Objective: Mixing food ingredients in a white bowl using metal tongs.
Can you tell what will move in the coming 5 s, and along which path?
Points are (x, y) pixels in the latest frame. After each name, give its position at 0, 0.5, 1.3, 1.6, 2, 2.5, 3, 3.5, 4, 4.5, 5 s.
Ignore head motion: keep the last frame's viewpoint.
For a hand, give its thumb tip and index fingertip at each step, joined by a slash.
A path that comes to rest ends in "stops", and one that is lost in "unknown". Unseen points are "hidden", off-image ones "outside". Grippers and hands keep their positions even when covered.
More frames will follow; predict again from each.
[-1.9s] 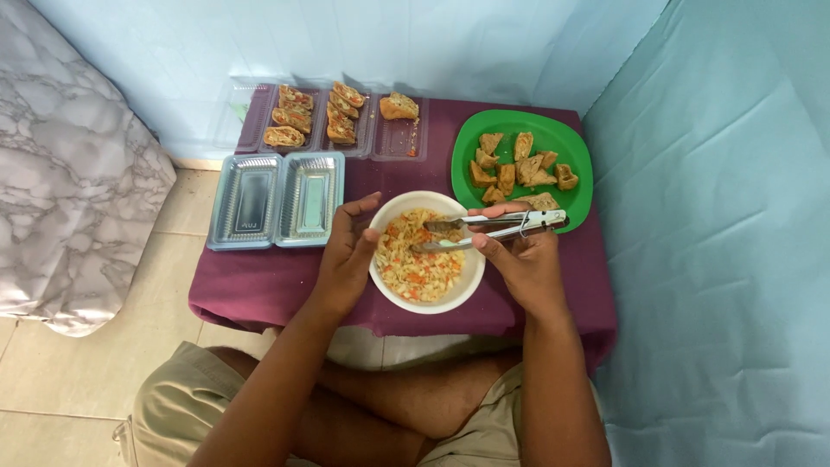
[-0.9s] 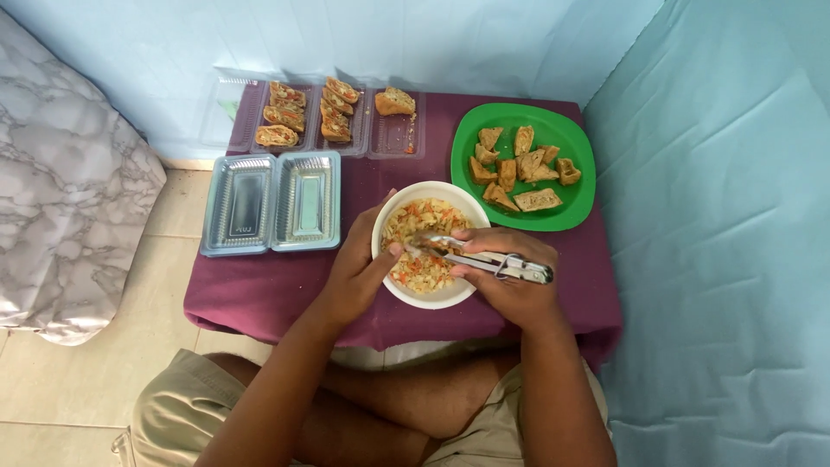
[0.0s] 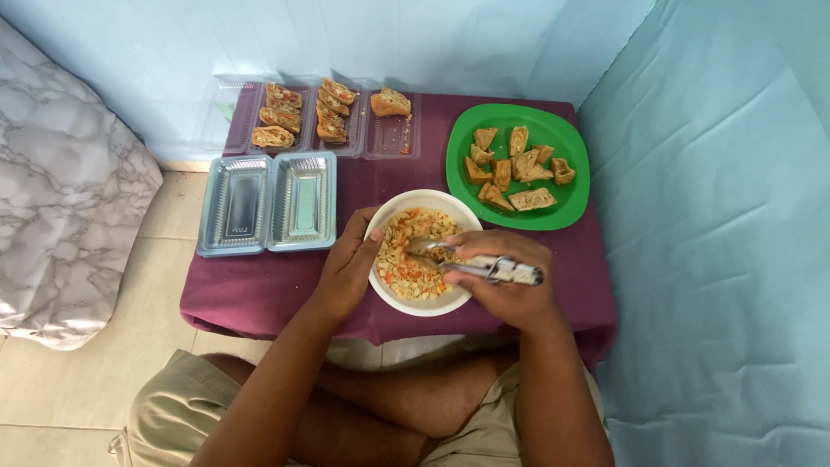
white bowl of vegetable filling: (423, 253) (424, 253) (421, 257) (421, 264) (394, 301) (381, 300) (401, 281) (419, 248) (417, 221) (423, 237) (429, 223)
metal tongs: (475, 262) (493, 252) (467, 271) (499, 275) (502, 319) (470, 310) (465, 304) (514, 255) (514, 248) (497, 251) (486, 241)
left hand: (376, 230)/(397, 217) (375, 229)/(398, 218) (371, 228)/(395, 216) (365, 231)/(390, 222) (321, 273)/(347, 260) (305, 281)/(333, 270) (335, 258)/(360, 248) (356, 202)/(373, 218) (374, 214)/(382, 188) (368, 210)/(396, 191) (395, 226)/(394, 185)
right hand: (439, 276)/(460, 257) (458, 265)/(478, 244) (435, 284)/(447, 266) (457, 301)/(484, 262) (471, 364)/(478, 311) (433, 343)/(452, 302) (430, 333)/(442, 301) (476, 271)/(498, 247) (475, 264)/(498, 246) (463, 275)/(482, 248) (456, 255)/(474, 224)

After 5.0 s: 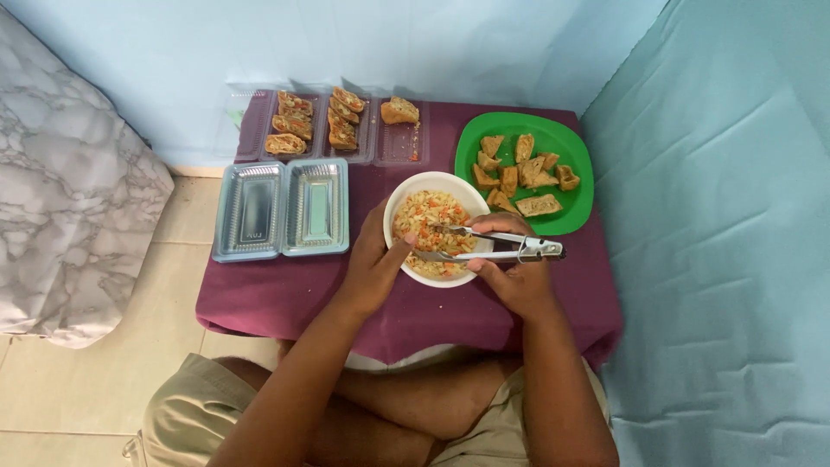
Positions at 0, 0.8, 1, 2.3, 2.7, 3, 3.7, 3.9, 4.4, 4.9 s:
white bowl of vegetable filling: (438, 230) (437, 246) (434, 248) (512, 318) (513, 319) (512, 318) (481, 294) (463, 267) (457, 257) (454, 246)
metal tongs: (493, 246) (488, 249) (493, 263) (592, 384) (596, 397) (573, 381) (570, 333) (534, 311) (516, 249) (521, 254)
left hand: (407, 232)/(404, 193) (389, 230)/(407, 204) (383, 225)/(402, 206) (449, 287)/(478, 260) (447, 292)/(477, 259) (449, 292)/(477, 259) (420, 275)/(443, 244) (408, 253)/(426, 223) (408, 236)/(426, 219) (424, 253)/(420, 213)
right hand: (465, 260)/(481, 230) (474, 258)/(484, 237) (476, 272)/(489, 249) (528, 368)/(577, 351) (533, 373)/(582, 365) (523, 362)/(563, 356) (516, 323)/(558, 309) (486, 316)/(520, 290) (482, 270)/(495, 242) (484, 269)/(498, 245)

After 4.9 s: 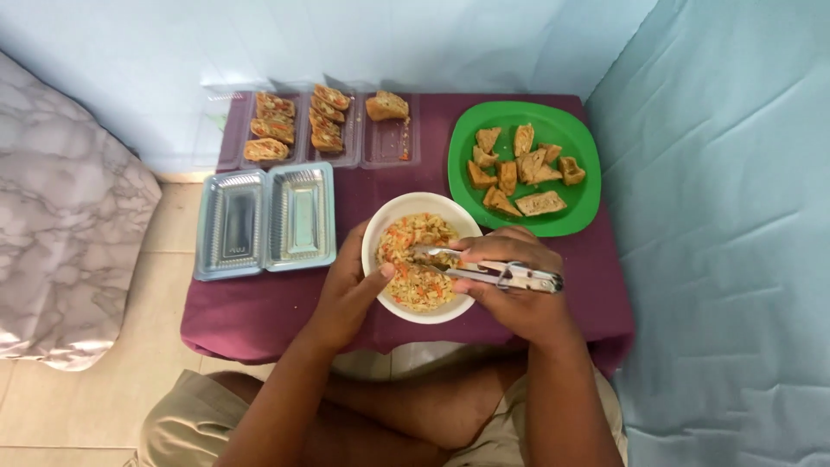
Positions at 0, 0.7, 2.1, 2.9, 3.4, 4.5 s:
metal tongs: (488, 269) (491, 280) (479, 289) (512, 258) stops
left hand: (389, 268)/(389, 223) (363, 257)/(377, 222) (363, 256)/(379, 220) (365, 265)/(369, 218) stops
right hand: (448, 286)/(464, 260) (456, 293)/(470, 268) (446, 318)/(456, 286) (475, 280)/(501, 242) (475, 289)/(500, 248) (473, 281)/(499, 245)

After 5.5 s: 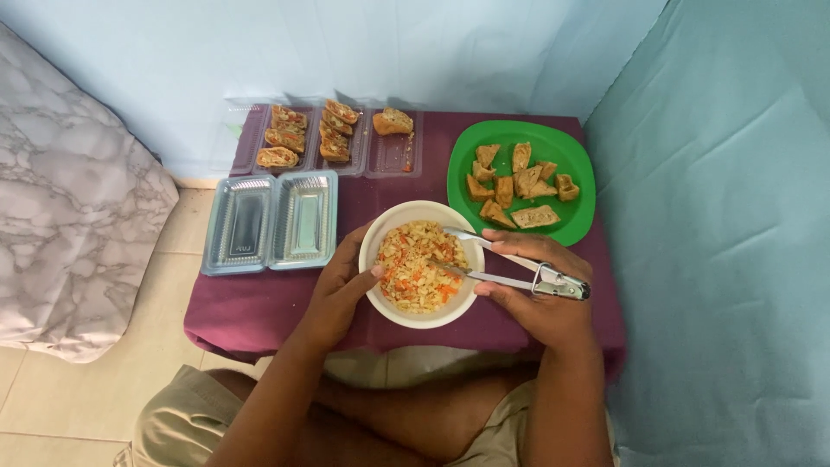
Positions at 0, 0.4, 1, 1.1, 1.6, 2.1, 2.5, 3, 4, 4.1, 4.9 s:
metal tongs: (510, 267) (504, 270) (501, 268) (499, 269) (496, 268) (499, 269) (512, 274) (504, 276) (491, 273) (494, 271) (474, 277)
right hand: (468, 281)/(492, 251) (463, 280)/(489, 252) (461, 272)/(483, 253) (460, 274)/(481, 255) (460, 269)/(476, 257) (463, 268)/(482, 260) (476, 295)/(500, 264) (471, 293)/(487, 275) (451, 279)/(472, 269) (455, 275)/(477, 267) (442, 280)/(458, 276)

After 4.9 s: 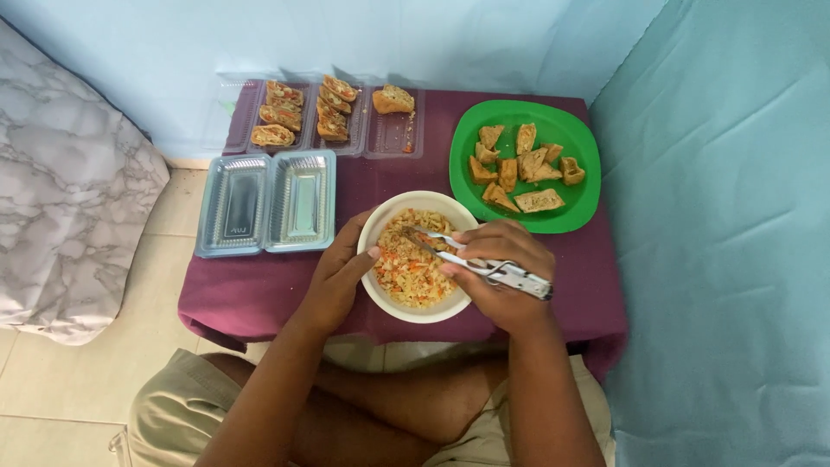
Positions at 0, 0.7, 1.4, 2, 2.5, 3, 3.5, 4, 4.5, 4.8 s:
metal tongs: (476, 262) (508, 270) (492, 278) (485, 276) (511, 266) (515, 265) (499, 267) (484, 262) (459, 265) (518, 273)
right hand: (442, 265)/(459, 261) (463, 280)/(484, 271) (458, 292)/(473, 283) (455, 290)/(467, 279) (476, 278)/(494, 268) (477, 282)/(496, 264) (460, 282)/(478, 266) (447, 277)/(466, 260) (426, 281)/(439, 265) (481, 295)/(500, 275)

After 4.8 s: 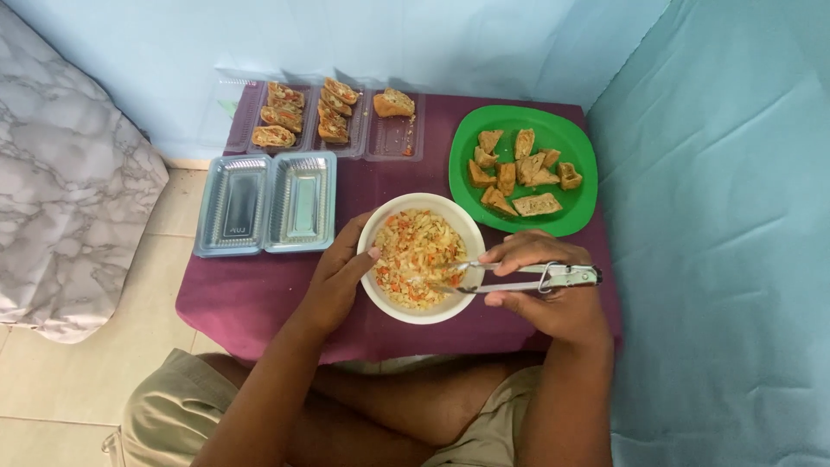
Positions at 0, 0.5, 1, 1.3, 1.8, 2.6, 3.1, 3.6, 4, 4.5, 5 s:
metal tongs: (516, 276) (468, 270) (462, 271) (481, 285) (486, 289) (456, 293) (473, 297) (478, 294) (464, 301) (465, 295) (472, 282)
right hand: (480, 297)/(498, 278) (435, 282)/(449, 269) (431, 272)/(441, 270) (446, 288)/(463, 284) (448, 294)/(462, 290) (432, 295)/(429, 293) (444, 301)/(450, 300) (450, 298)/(450, 293) (436, 306)/(434, 302) (439, 299)/(436, 290) (442, 287)/(441, 277)

